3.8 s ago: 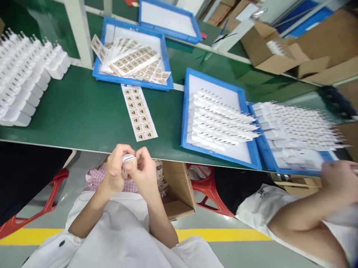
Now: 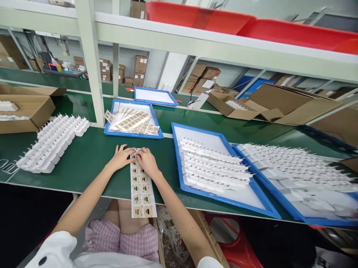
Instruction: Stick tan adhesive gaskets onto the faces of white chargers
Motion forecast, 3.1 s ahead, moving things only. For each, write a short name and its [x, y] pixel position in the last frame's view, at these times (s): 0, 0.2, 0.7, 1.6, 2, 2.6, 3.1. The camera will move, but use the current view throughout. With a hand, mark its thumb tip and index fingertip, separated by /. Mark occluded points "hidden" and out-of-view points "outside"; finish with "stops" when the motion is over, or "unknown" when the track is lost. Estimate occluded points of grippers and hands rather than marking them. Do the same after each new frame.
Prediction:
tan adhesive gasket: hidden [136, 155] [141, 167] [142, 170] [143, 169] [141, 170] [138, 172]
small bunch of white chargers: [82, 127] [82, 127] [82, 127] [82, 125] [91, 130] [91, 137] [89, 140]
left hand: [134, 159]/[137, 152] [135, 160]/[138, 152] [125, 147]/[123, 135] [96, 126]/[92, 122] [99, 134]/[95, 130] [97, 146]/[94, 140] [96, 152]/[95, 147]
right hand: [138, 154]/[136, 156] [139, 154]/[136, 156] [143, 162]/[142, 167] [144, 170]/[146, 172] [144, 170]/[146, 171] [141, 172]/[144, 172] [139, 174]/[142, 174]

